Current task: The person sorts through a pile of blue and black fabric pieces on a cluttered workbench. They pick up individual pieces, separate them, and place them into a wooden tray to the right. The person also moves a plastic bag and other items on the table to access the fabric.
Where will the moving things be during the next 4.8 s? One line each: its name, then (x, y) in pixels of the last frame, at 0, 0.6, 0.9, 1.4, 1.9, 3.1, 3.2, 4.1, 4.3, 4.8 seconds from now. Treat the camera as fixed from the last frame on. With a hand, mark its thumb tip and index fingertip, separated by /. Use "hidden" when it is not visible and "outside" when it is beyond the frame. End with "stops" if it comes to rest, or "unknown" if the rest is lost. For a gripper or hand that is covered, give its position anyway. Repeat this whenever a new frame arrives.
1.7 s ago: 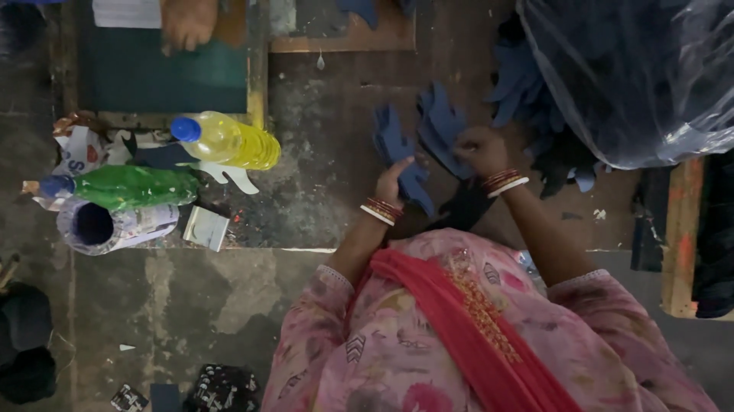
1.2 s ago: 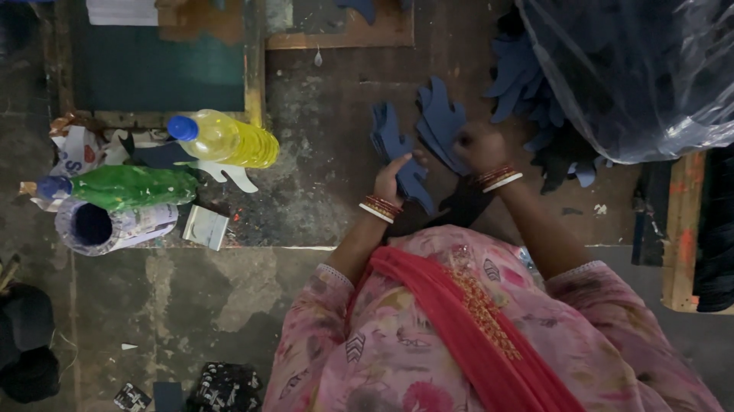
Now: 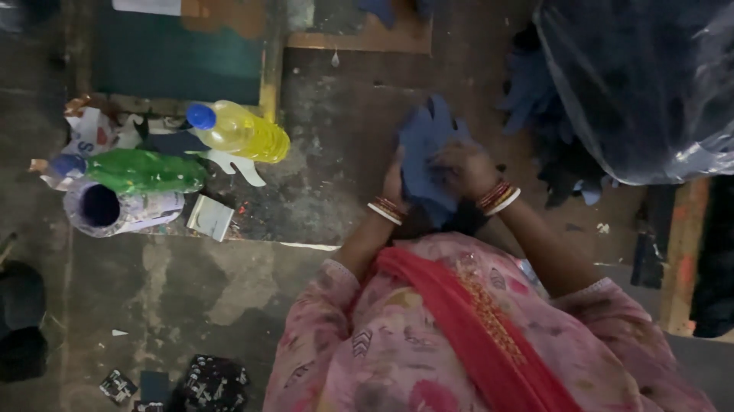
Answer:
stack of blue fabric pieces: (417, 166) (421, 155) (415, 160) (419, 162) (426, 161) (403, 163) (407, 159) (430, 168) (412, 170) (411, 171)
black and blue fabric cutout: hidden (452, 131) (453, 137) (437, 147) hidden hidden hidden hidden hidden hidden
left hand: (403, 152)/(424, 149) (422, 154)/(423, 155) (412, 156)/(423, 156) (410, 164)/(424, 156) (426, 162)/(425, 160) (388, 150)/(412, 148) (389, 148)/(414, 146) (434, 189)/(429, 171) (418, 178)/(424, 163) (399, 168)/(418, 151)
right hand: (449, 161)/(438, 152) (437, 170)/(439, 159) (461, 149)/(481, 115) (448, 174)/(435, 165) (443, 169)/(449, 159) (483, 201)/(500, 200) (473, 208)/(497, 210) (449, 166)/(459, 143) (482, 141)/(485, 117) (522, 109)/(525, 77)

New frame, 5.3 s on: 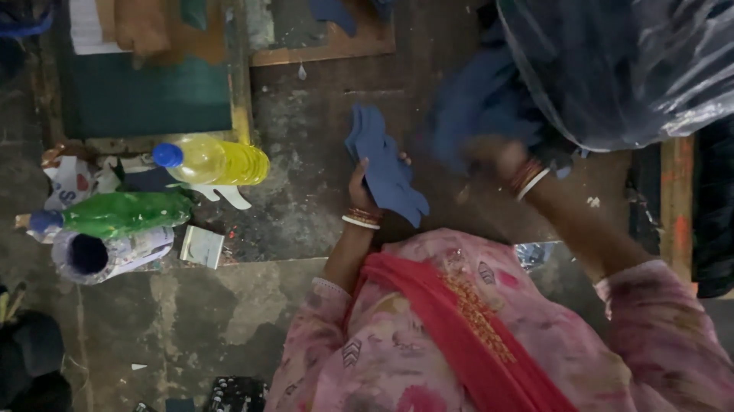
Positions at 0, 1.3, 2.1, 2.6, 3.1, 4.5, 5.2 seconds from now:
stack of blue fabric pieces: (384, 166) (394, 166) (388, 165) (402, 165) (384, 167) (384, 159) (405, 166)
pile of blue and black fabric pieces: (479, 112) (465, 120) stops
left hand: (365, 160)/(390, 145) (390, 167)/(404, 162) (378, 166)/(394, 159) (395, 163)/(415, 157) (376, 169)/(393, 159) (375, 159)/(388, 148) (417, 179)/(408, 151)
right hand: (473, 175)/(463, 152) (428, 160)/(429, 146) (436, 151)/(441, 133) (428, 178)/(418, 169) (434, 121)/(417, 93) (454, 162)/(459, 145) (440, 187)/(427, 178)

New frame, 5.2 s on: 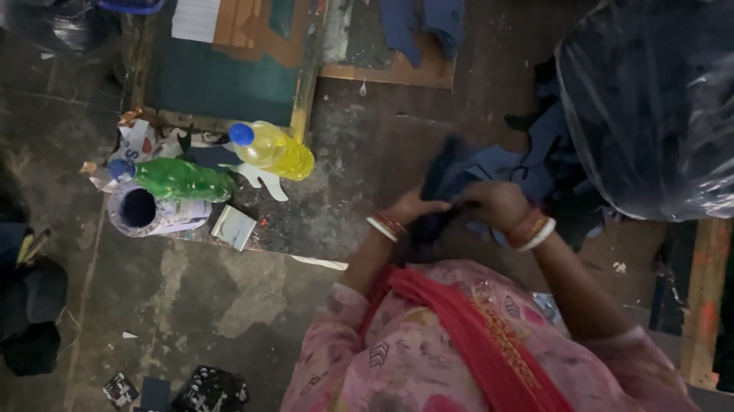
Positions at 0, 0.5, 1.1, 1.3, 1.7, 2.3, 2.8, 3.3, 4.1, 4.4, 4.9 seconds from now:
stack of blue fabric pieces: (439, 189) (402, 164) (431, 178) (430, 180) (386, 160) (419, 179) (407, 176) (409, 177) (368, 168) (440, 180) (415, 174)
black and blue fabric cutout: hidden hidden hidden hidden (460, 171) (471, 183) (463, 172) (462, 166) hidden hidden hidden
black and blue fabric cutout: (495, 162) (495, 162) (495, 162) (495, 162) (495, 162) (495, 162) (495, 162) (495, 162) (470, 169) (478, 158) hidden
left hand: (447, 204)/(443, 177) (397, 167)/(407, 164) (428, 184)/(433, 192) (425, 185)/(431, 178) (384, 164)/(395, 160) (417, 189)/(419, 176) (405, 183)/(406, 174) (415, 184)/(411, 170) (363, 172)/(377, 162) (436, 199)/(442, 186) (406, 175)/(419, 172)
right hand: (469, 215)/(459, 204) (474, 199)/(491, 170) (446, 199)/(447, 185) (452, 201)/(455, 190) (476, 195)/(482, 178) (467, 172)/(478, 146) (467, 194)/(490, 171) (462, 186)/(474, 170) (494, 159)/(482, 148) (460, 184)/(458, 165) (520, 196)/(513, 187)

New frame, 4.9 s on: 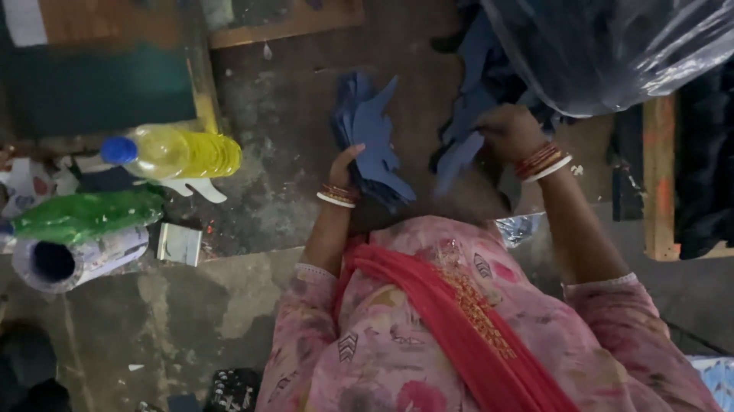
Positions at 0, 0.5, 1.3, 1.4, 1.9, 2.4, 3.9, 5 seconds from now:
stack of blue fabric pieces: (369, 143) (402, 136) (390, 140) (392, 140) (408, 152) (366, 131) (376, 142) (349, 139)
black and blue fabric cutout: (458, 160) (418, 141) hidden hidden hidden hidden hidden hidden
black and blue fabric cutout: hidden (515, 139) (492, 157) (490, 157) (411, 145) hidden hidden hidden
black and blue fabric cutout: hidden hidden (465, 123) (465, 123) (465, 123) (448, 135) hidden hidden
left hand: (359, 147)/(374, 138) (399, 147)/(409, 137) (372, 136)/(382, 130) (374, 135)/(385, 129) (388, 148)/(412, 138) (355, 140)/(365, 133) (351, 152)/(365, 138) (328, 159)/(338, 130)
right hand: (484, 134)/(475, 126) (413, 117)/(415, 99) (498, 161)/(517, 150) (495, 156)/(509, 142) (429, 162)/(412, 146) (462, 123)/(443, 108) (427, 95)/(417, 83) (451, 140)/(439, 134)

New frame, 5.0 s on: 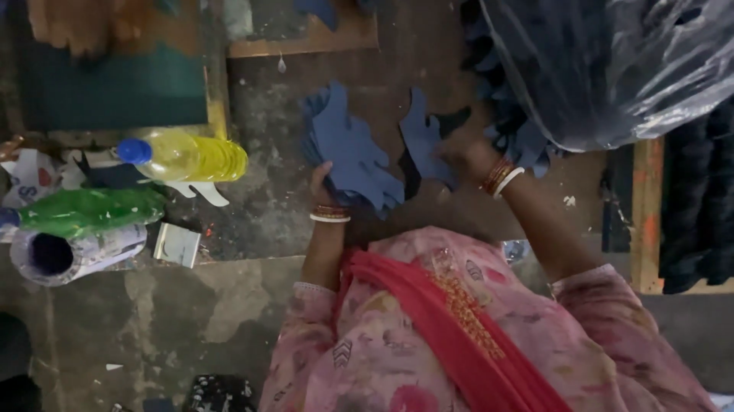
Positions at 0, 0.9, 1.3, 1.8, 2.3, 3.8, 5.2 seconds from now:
stack of blue fabric pieces: (350, 151) (377, 147) (357, 161) (343, 167) (363, 160) (411, 153) (409, 147)
black and blue fabric cutout: (422, 140) (378, 129) hidden hidden hidden hidden hidden
black and blue fabric cutout: (447, 124) (447, 124) (417, 154) (408, 149) (410, 152) hidden hidden
left hand: (329, 169)/(339, 143) (370, 167)/(379, 154) (338, 179)/(340, 158) (323, 187)/(328, 160) (347, 177)/(353, 158) (383, 181)/(345, 144) (388, 165)/(366, 132)
right hand: (447, 159)/(435, 152) (389, 179)/(385, 168) (413, 132)/(396, 100) (429, 128)/(426, 109) (433, 140)/(438, 122) (454, 162)/(464, 113) (439, 158)/(437, 124)

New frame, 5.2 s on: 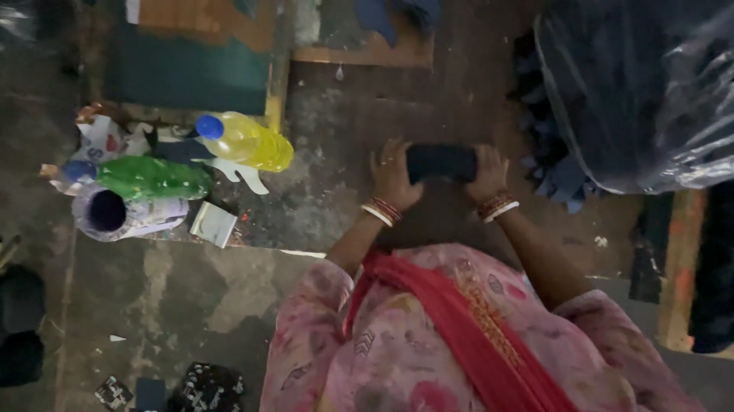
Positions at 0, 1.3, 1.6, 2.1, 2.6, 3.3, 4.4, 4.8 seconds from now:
stack of blue fabric pieces: (442, 162) (469, 187) (599, 222) outside outside outside outside hidden
left hand: (419, 176)/(405, 140) (368, 173)/(362, 156) (405, 185)/(403, 163) (425, 217)/(417, 197) (443, 234)/(427, 217) (441, 233)/(426, 215) (452, 225)/(446, 206) (418, 209)/(414, 189)
right hand: (467, 179)/(471, 147) (475, 191)/(475, 168) (585, 242)/(595, 200) outside outside outside (733, 171)/outside (498, 168)/(506, 140)

